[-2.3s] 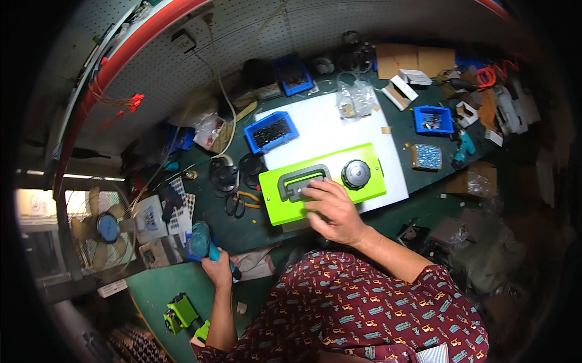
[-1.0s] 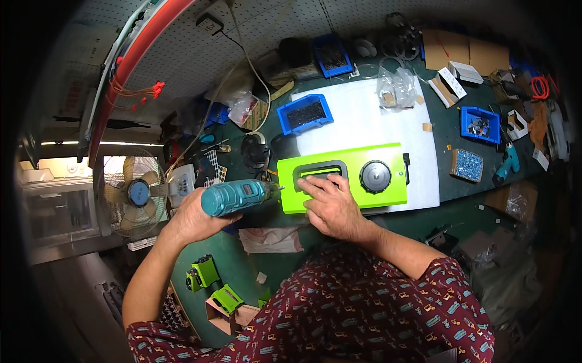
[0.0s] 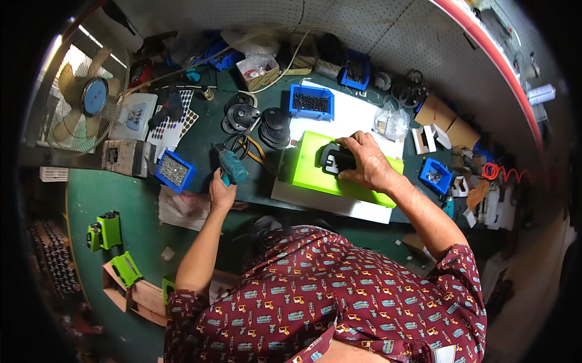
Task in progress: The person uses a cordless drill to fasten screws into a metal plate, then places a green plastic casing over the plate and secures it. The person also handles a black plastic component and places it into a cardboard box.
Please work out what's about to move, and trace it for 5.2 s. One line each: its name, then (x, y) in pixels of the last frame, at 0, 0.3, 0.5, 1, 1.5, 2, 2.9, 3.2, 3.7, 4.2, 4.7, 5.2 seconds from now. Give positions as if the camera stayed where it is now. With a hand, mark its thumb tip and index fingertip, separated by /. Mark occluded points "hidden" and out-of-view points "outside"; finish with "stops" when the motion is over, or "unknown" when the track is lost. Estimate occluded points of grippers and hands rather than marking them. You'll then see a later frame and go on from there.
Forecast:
lime green heater case with black handle and cap: (344, 170) (335, 168) (334, 168) (335, 195) (338, 198) (335, 221) (164, 303) (123, 279) (121, 238) (128, 228) (131, 227) (124, 254)
left hand: (234, 182)/(221, 168) (240, 180)/(225, 163) (241, 182)/(226, 163) (247, 209)/(243, 195) (235, 236)/(232, 228) (261, 277)/(256, 274) (256, 306)/(256, 305) (219, 323)/(220, 323) (222, 308)/(229, 309) (186, 305)/(194, 304) (184, 290)/(189, 289) (207, 261)/(212, 258)
right hand: (345, 176)/(341, 144) (341, 178)/(348, 167) (335, 185)/(338, 178) (314, 245)/(326, 239) (311, 248)/(316, 238) (323, 202)/(328, 206) (147, 259)/(161, 256) (114, 262)/(120, 256) (124, 238)/(126, 232) (128, 228)/(130, 221) (131, 228)/(131, 223) (139, 248)/(139, 246)

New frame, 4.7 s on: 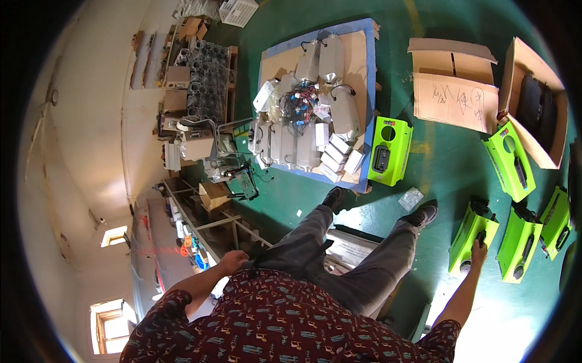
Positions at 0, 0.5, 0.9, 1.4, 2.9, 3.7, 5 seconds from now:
lime green heater case with black handle and cap: (473, 240) (463, 251) stops
U-shaped metal base plate with black ends and wires: hidden hidden (238, 191) (238, 191) (254, 186) (248, 185) (211, 205)
left hand: (244, 262)/(245, 259) (269, 257)/(272, 254) (262, 290)/(264, 293) (247, 266)/(250, 266) (217, 265)/(213, 273) (224, 266)/(221, 273) (206, 220)/(212, 222)
right hand: (474, 238)/(477, 241) (413, 247)/(411, 251) (274, 159)/(277, 158) (246, 180)/(249, 180) (250, 172)/(250, 165) (245, 168)/(246, 166) (213, 180)/(215, 181)

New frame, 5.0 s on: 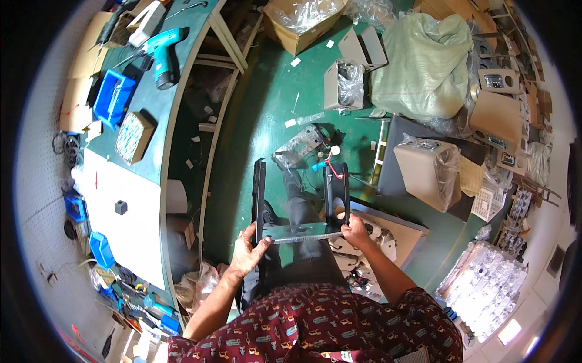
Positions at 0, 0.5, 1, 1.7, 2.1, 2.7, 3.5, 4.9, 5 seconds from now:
U-shaped metal base plate with black ends and wires: (300, 227) (253, 270) (126, 273) (140, 261) (134, 266) (137, 265) (112, 271) (120, 287) (120, 287)
small black square piece: (121, 208) (121, 208) (121, 208) (121, 208) (106, 218) (45, 274) (45, 274) hidden hidden
left hand: (269, 241)/(261, 226) (232, 294)/(224, 274) (137, 282)/(132, 279) (156, 288)/(154, 287) (145, 295)/(152, 290) (149, 296)/(153, 288) (125, 296)/(130, 287) (304, 296)/(308, 292) (297, 297)/(300, 292)
right hand: (345, 225)/(341, 216) (343, 232)/(333, 223) (144, 243)/(133, 223) (146, 193)/(150, 200) (140, 200)/(135, 186) (112, 168)/(111, 162) (113, 210)/(128, 213) (187, 256)/(188, 249) (185, 267)/(186, 261)

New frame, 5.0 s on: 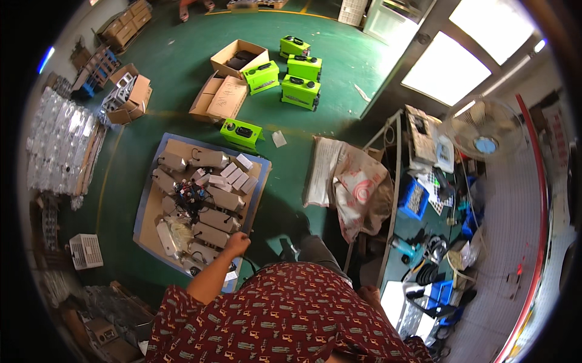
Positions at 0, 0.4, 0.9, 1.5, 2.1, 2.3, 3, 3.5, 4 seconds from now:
left hand: (249, 240)/(246, 237) (238, 238)/(238, 239) (245, 189)/(244, 192) (268, 194)/(270, 199) (270, 192)/(269, 196) (259, 185)/(258, 188) (243, 118)/(242, 123) (235, 103)/(233, 105) (246, 99)/(244, 99)
right hand: (361, 287)/(359, 287) (357, 226)/(354, 228) (350, 142)/(349, 143) (323, 97)/(323, 100) (299, 100)/(298, 102) (327, 118)/(330, 120) (332, 97)/(331, 100) (295, 77)/(299, 76) (246, 71)/(249, 65)

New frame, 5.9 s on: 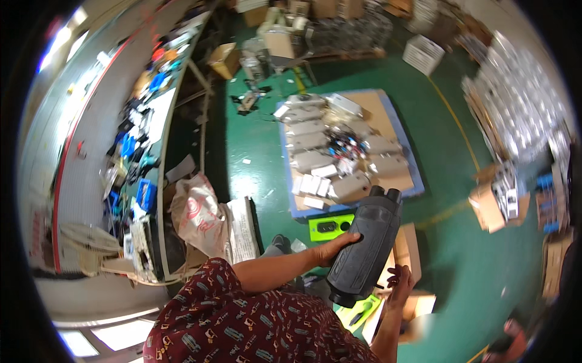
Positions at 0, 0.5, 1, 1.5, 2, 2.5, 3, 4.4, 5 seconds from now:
black plastic heater body: (366, 247) (270, 160) (223, 113) (207, 100) (177, 104) (156, 126) (154, 127) (154, 127) (159, 130)
round black rubber gasket: hidden hidden hidden hidden hidden (139, 168) (142, 169) (158, 122) (162, 128)
left hand: (360, 234)/(372, 241) (241, 146)/(254, 152) (210, 113)/(218, 120) (173, 131)/(166, 145) (147, 141)/(148, 146) (149, 158)/(146, 160) (143, 165)/(141, 170) (158, 126)/(159, 126) (162, 131)/(163, 132)
right hand: (403, 268)/(397, 264) (305, 155)/(291, 156) (232, 105)/(233, 112) (211, 91)/(214, 95) (178, 102)/(182, 95) (164, 127)/(154, 121) (163, 123)/(154, 119) (157, 119)/(160, 119) (162, 127)/(165, 124)

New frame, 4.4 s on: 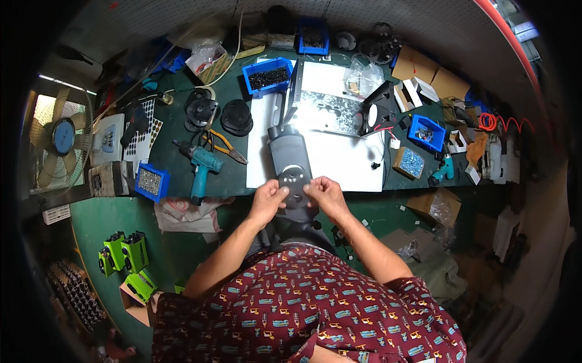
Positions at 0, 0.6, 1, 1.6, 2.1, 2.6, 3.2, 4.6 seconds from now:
black plastic heater body: (292, 172) (291, 174) (289, 174) (289, 173) (288, 174) (286, 173) (288, 174) (376, 165)
round black rubber gasket: (295, 189) (292, 183) (291, 182) (290, 179) (289, 180) (286, 179) (287, 181) (372, 177)
left hand: (287, 188)/(287, 190) (285, 182)/(281, 186) (289, 193)/(278, 183) (280, 189)/(269, 177) (283, 183)/(266, 176) (283, 192)/(266, 181) (290, 173)/(280, 167) (350, 145)/(345, 162)
right hand: (304, 187)/(308, 187) (297, 181)/(304, 183) (300, 194)/(302, 183) (301, 184)/(307, 171) (297, 184)/(306, 168) (295, 192)/(307, 169) (311, 180)/(309, 180) (417, 167)/(377, 138)

